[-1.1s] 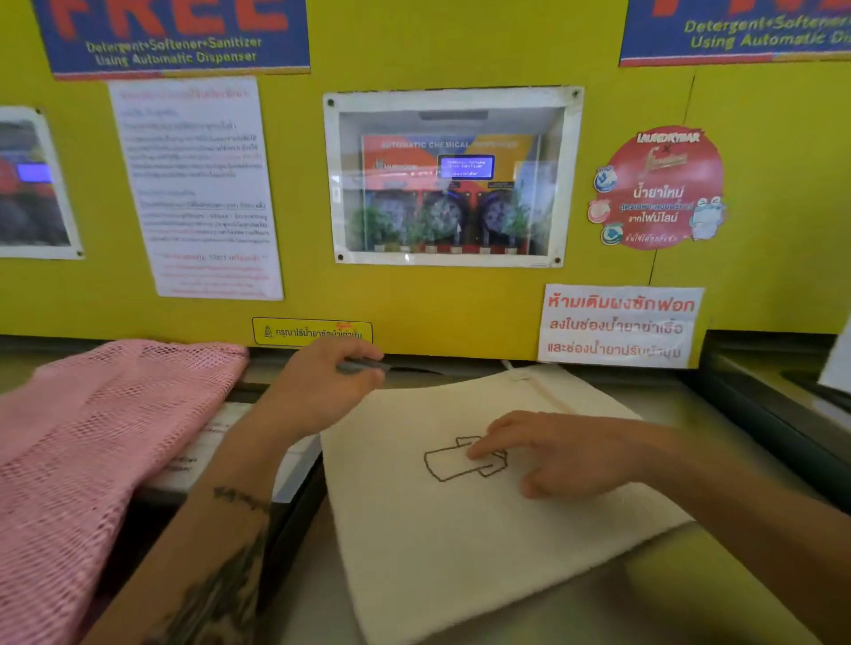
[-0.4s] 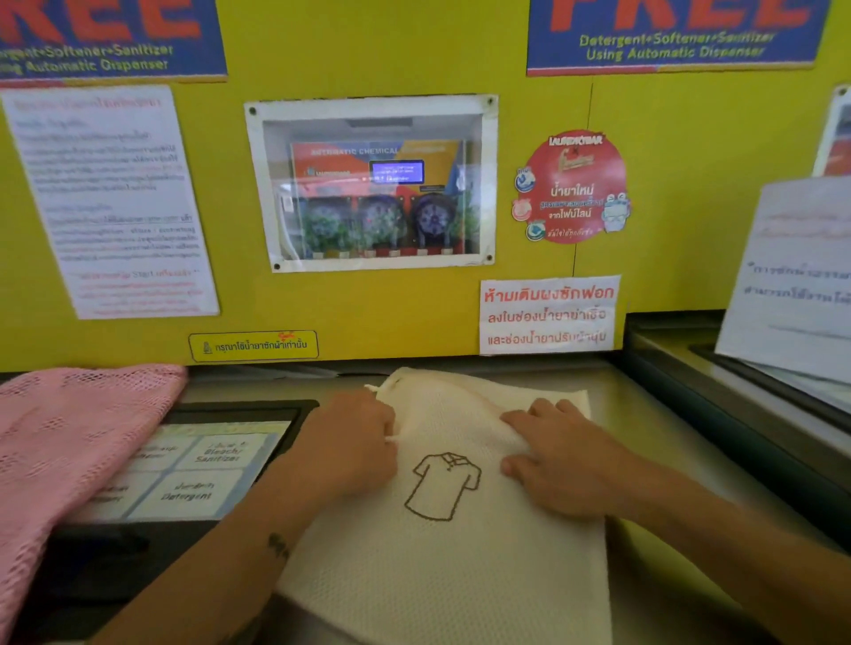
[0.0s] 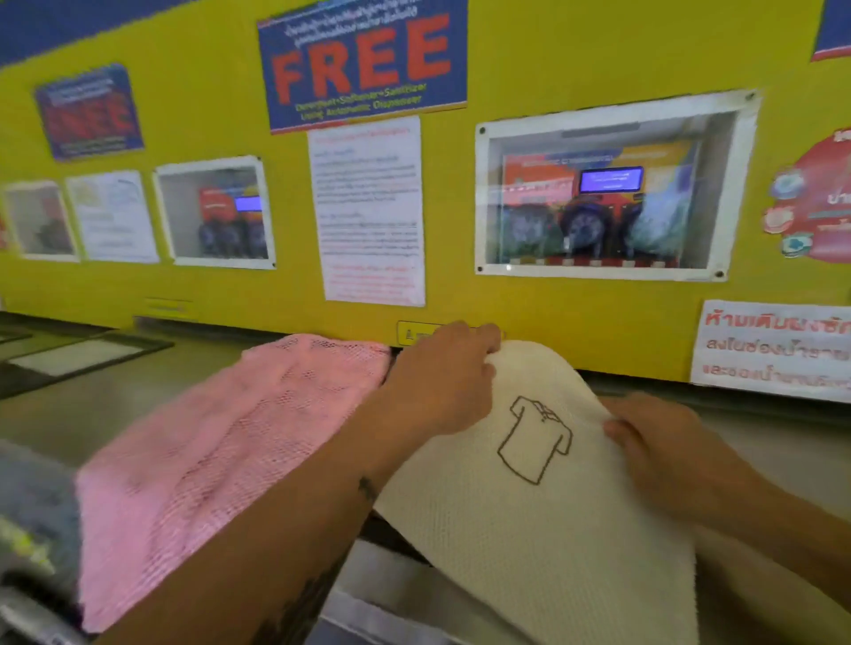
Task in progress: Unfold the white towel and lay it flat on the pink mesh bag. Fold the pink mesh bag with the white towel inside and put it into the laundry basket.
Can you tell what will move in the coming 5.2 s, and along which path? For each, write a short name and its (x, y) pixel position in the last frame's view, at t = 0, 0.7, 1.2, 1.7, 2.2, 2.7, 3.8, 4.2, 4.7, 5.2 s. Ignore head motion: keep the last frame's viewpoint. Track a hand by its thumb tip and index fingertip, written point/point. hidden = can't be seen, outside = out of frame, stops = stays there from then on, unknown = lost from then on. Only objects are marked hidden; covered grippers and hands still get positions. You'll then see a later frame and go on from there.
white towel with shirt print: (535, 479) (237, 469) (243, 449) (218, 450) (214, 454) (150, 371) (265, 430) (291, 444) (295, 449) (202, 463)
pink mesh bag: (219, 452) (219, 452) (219, 452) (219, 452) (159, 553) (64, 415) (258, 398) (208, 415) (226, 415) (172, 409)
left hand: (486, 356)/(488, 346) (210, 427)/(217, 402) (216, 413)/(224, 400) (163, 553)/(192, 460) (156, 582)/(187, 478) (49, 420)/(76, 416) (240, 399)/(254, 356) (206, 357)/(218, 335) (205, 364)/(222, 351) (152, 395)/(141, 374)
right hand: (600, 414)/(578, 409) (287, 416)/(298, 394) (281, 402)/(278, 381) (222, 639)/(190, 491) (249, 526)/(196, 497) (192, 403)/(181, 411) (319, 370)/(343, 369) (243, 373)/(236, 369) (276, 374)/(307, 339) (227, 400)/(254, 350)

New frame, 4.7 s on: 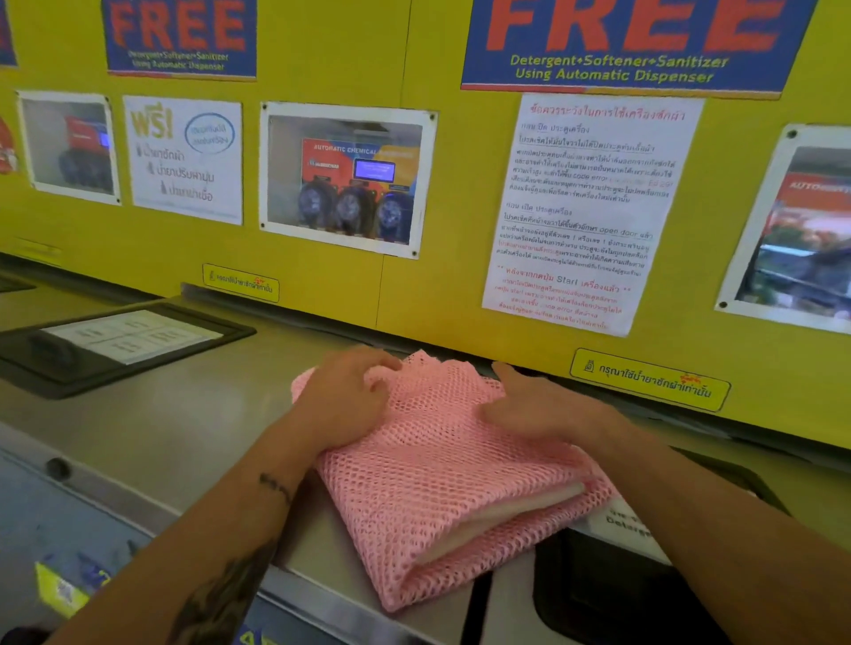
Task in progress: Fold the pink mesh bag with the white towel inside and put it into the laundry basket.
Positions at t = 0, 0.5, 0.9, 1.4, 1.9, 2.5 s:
white towel with shirt print: (503, 515) (400, 532) (433, 591) hidden hidden hidden
pink mesh bag: (432, 465) (398, 462) (397, 496) hidden hidden outside
left hand: (382, 384)/(399, 367) (347, 431)/(299, 389) (326, 499)/(322, 387) unknown
right hand: (482, 411)/(496, 363) (452, 451)/(460, 376) (446, 500)/(429, 389) outside unknown

